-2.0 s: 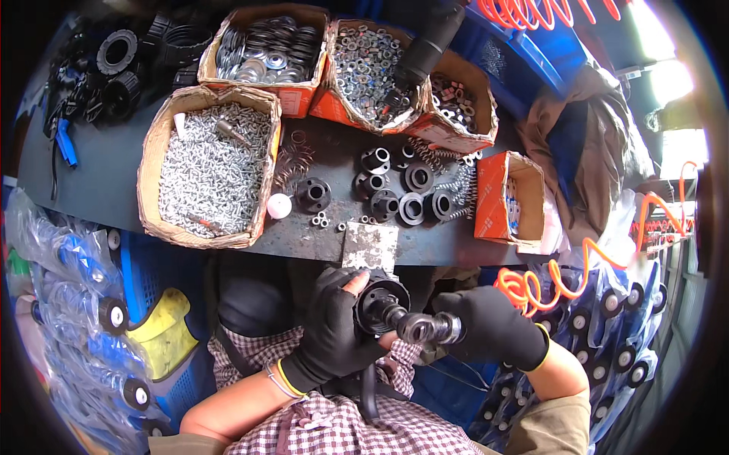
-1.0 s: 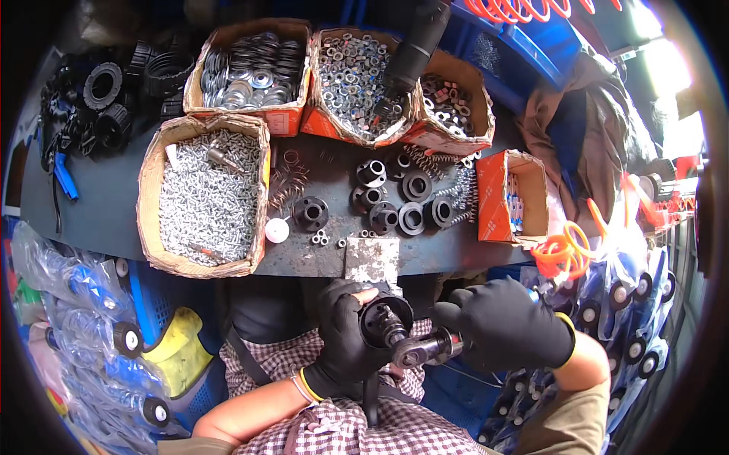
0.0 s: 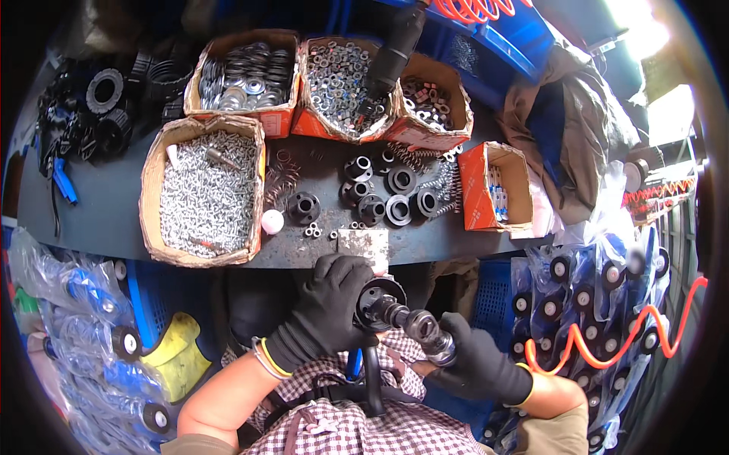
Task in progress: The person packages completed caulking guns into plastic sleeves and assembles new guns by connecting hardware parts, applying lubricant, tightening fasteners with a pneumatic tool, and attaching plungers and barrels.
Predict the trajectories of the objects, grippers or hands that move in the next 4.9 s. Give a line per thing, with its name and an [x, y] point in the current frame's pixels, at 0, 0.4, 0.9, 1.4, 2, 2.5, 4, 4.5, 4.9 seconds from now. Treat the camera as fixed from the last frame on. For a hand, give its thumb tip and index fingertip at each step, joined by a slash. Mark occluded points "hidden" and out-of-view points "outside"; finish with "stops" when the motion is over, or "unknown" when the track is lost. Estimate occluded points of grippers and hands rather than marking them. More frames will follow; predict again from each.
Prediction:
blue pneumatic ratchet wrench: [436, 344] [422, 358] [427, 360] [446, 351] [488, 133] stops
left hand: [385, 332]/[380, 275] [402, 317]/[365, 280] [401, 334]/[362, 289] [403, 321]/[359, 279] [381, 328]/[362, 272] [381, 317]/[350, 283] outside [271, 86]/[268, 77] [242, 97]/[238, 88]
right hand: [415, 369]/[435, 333] [397, 382]/[424, 335] [415, 387]/[413, 347] [439, 382]/[438, 348] [454, 188]/[459, 180] [290, 283]/[290, 281] [316, 127]/[326, 121] [341, 132]/[345, 126] [449, 343]/[439, 324]

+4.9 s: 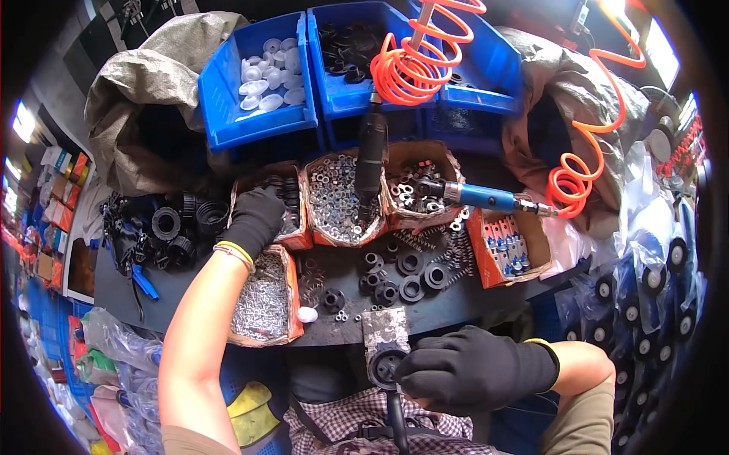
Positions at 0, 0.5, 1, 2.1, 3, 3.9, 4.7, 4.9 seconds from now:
caulking gun body with rod: [388, 367] [388, 367] [388, 367] [389, 400] [389, 400] [390, 363] [393, 384] [399, 381]
white plastic plunger disc: hidden hidden [401, 346] [391, 345] [391, 346] [402, 386] [393, 371] [398, 367]
large metal washer: hidden hidden [404, 321] [390, 322] [389, 320] hidden hidden hidden
left hand: [277, 216]/[272, 208] [265, 207]/[261, 205] [389, 322]/[406, 320] [376, 330]/[388, 321] [379, 332]/[393, 326] [397, 399]/[406, 398] [404, 388]/[385, 332] [415, 385]/[381, 319]
right hand: [418, 398]/[400, 384] [431, 391]/[409, 378] [426, 385]/[411, 375] [375, 442]/[367, 363] [378, 422]/[376, 364] [362, 232]/[364, 230] [360, 229]/[360, 224] [357, 222]/[356, 220]

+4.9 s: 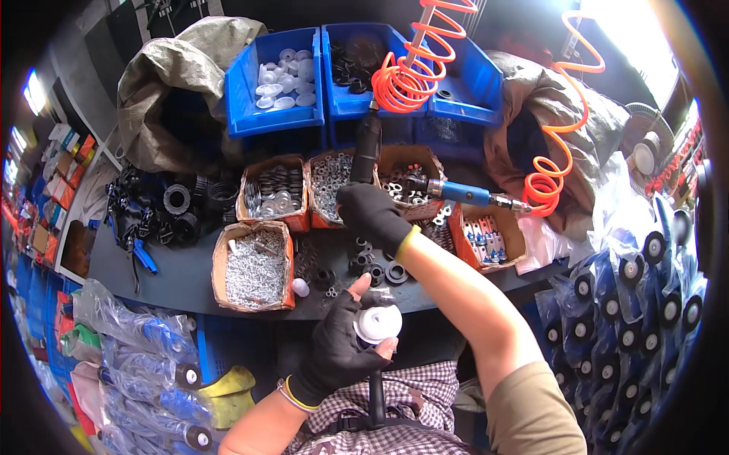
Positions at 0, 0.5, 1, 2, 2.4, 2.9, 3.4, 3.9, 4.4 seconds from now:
caulking gun body with rod: [377, 336] [369, 341] [366, 340] [361, 350] [375, 360] [371, 352] [371, 341] [375, 344] [131, 425]
white plastic plunger disc: [377, 323] [369, 334] [372, 336] [375, 338] [389, 348] [367, 342] [349, 338] [341, 335] hidden
small metal nut: hidden hidden hidden hidden [392, 349] [372, 344] [355, 340] [340, 335] hidden
left hand: [392, 344]/[363, 277] [399, 350]/[364, 292] [404, 348]/[368, 295] [397, 361]/[375, 294] [395, 356]/[382, 334] [359, 336]/[360, 329] [378, 296]/[389, 296] [356, 340]/[372, 341] [154, 390]/[157, 354]
right hand: [346, 209]/[345, 208] [395, 347]/[383, 314] [386, 348]/[375, 320] [394, 346]/[375, 323] [409, 335]/[416, 323] [404, 379]/[391, 359] [360, 355]/[362, 337] [400, 340]/[401, 328] [372, 410]/[370, 401]

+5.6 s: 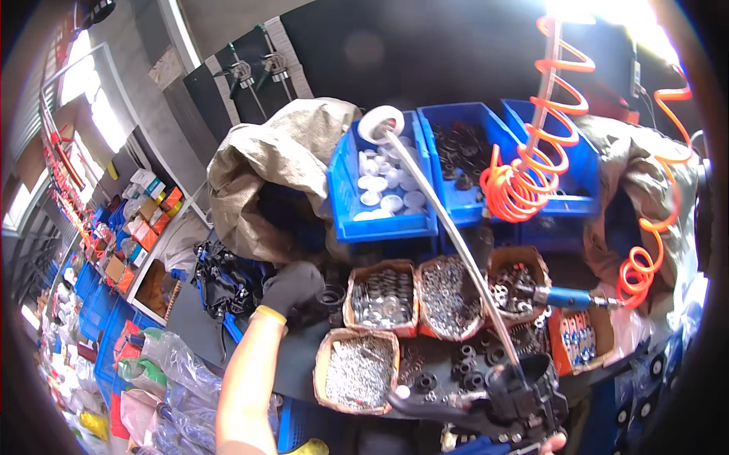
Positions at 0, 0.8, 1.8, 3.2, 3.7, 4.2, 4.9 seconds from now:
black pneumatic screwdriver: [483, 259] [483, 259] [483, 259] [483, 259] [483, 247] [538, 274] outside
caulking gun body with rod: [518, 398] [418, 422] [440, 432] [445, 444] [450, 434] stops
white plastic plunger disc: [380, 124] [341, 28] [384, 253] [392, 279] [392, 268] stops
large metal washer: [383, 127] [342, 31] hidden [392, 281] [392, 269] stops
black ribbed collar ring: [305, 309] [418, 389] [422, 421] [437, 417] stops
left hand: [322, 295]/[318, 287] [393, 397]/[405, 384] [428, 449]/[424, 436] outside/[419, 422] [460, 428]/[455, 409] [388, 396]/[372, 384] [379, 379]/[375, 376]
right hand: [533, 407]/[489, 383] [429, 428]/[465, 389] [594, 230]/[598, 227] outside/[444, 444] [467, 267]/[498, 251] [489, 298]/[516, 256] outside/[537, 431]

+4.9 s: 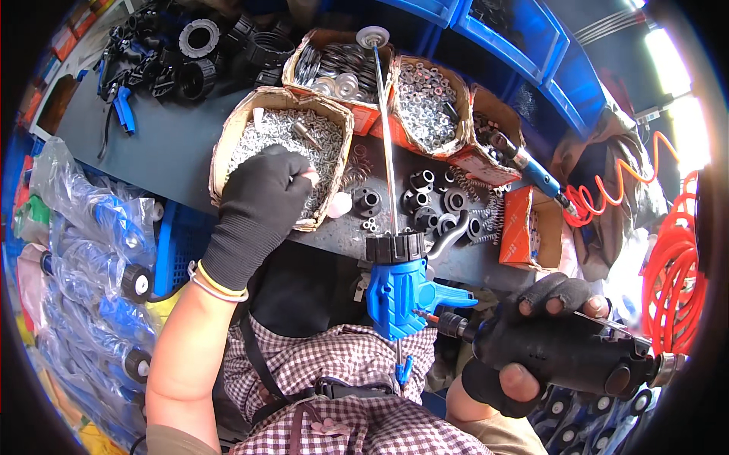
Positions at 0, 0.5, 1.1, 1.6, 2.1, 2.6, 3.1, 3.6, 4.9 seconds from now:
black pneumatic screwdriver: [564, 350] [547, 381] [549, 358] [525, 324] [548, 335] [563, 341] [563, 351] [565, 347] [558, 351]
small silver screw: hidden [381, 320] [389, 309] [382, 282] hidden hidden hidden hidden hidden
left hand: [308, 179]/[301, 176] [383, 329]/[370, 312] [386, 332]/[384, 295] [397, 310]/[387, 270] [298, 195]/[287, 185] [299, 178]/[291, 172] [377, 305]/[379, 295] [385, 306]/[386, 293] [377, 306]/[388, 301]
right hand: [489, 382]/[599, 296] [479, 405]/[596, 316] [500, 392]/[586, 293] [442, 339]/[553, 254] [478, 381]/[605, 296] [507, 380]/[610, 287] [509, 394]/[614, 281] [535, 375]/[608, 277] [515, 398]/[609, 283]

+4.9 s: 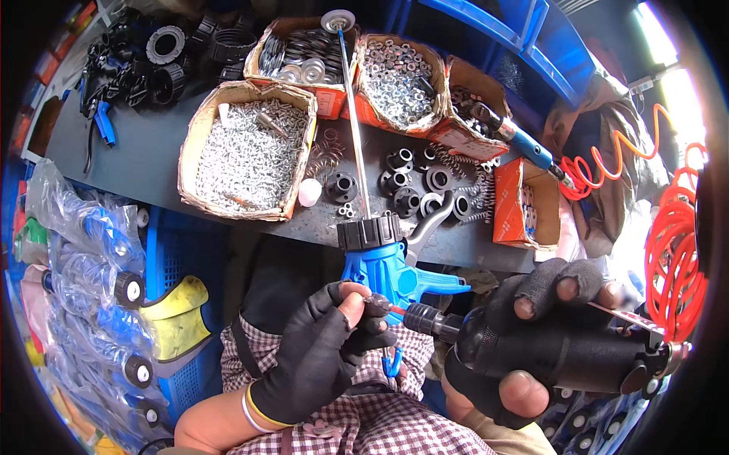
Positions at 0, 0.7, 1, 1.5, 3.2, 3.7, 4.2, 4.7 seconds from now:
black pneumatic screwdriver: [552, 350] [551, 388] [535, 381] [544, 376] hidden hidden hidden hidden
caulking gun body with rod: [378, 273] [378, 273] [380, 274] [381, 274] outside outside outside outside
white plastic plunger disc: [337, 20] [337, 20] [337, 20] [338, 21] hidden [78, 350] [83, 382] [74, 366]
black ribbed collar ring: [369, 232] [369, 232] [370, 228] [372, 228] [206, 441] outside [211, 454] [227, 454]
blue plastic housing cover: [378, 276] [378, 276] [380, 280] [380, 280] outside outside outside outside
blue caulking gun in plastic sleeve: hidden hidden hidden hidden [134, 405] [144, 422] [121, 407] [119, 414]
left hand: [351, 296]/[364, 290] [373, 322]/[379, 306] [385, 289]/[354, 251] [384, 291]/[369, 253] outside outside/[161, 452] [153, 430]/[162, 424] [146, 439]/[148, 441]
right hand: [494, 409]/[616, 261] [508, 428]/[619, 306] [464, 406]/[559, 327] [465, 415]/[566, 306] outside outside outside outside

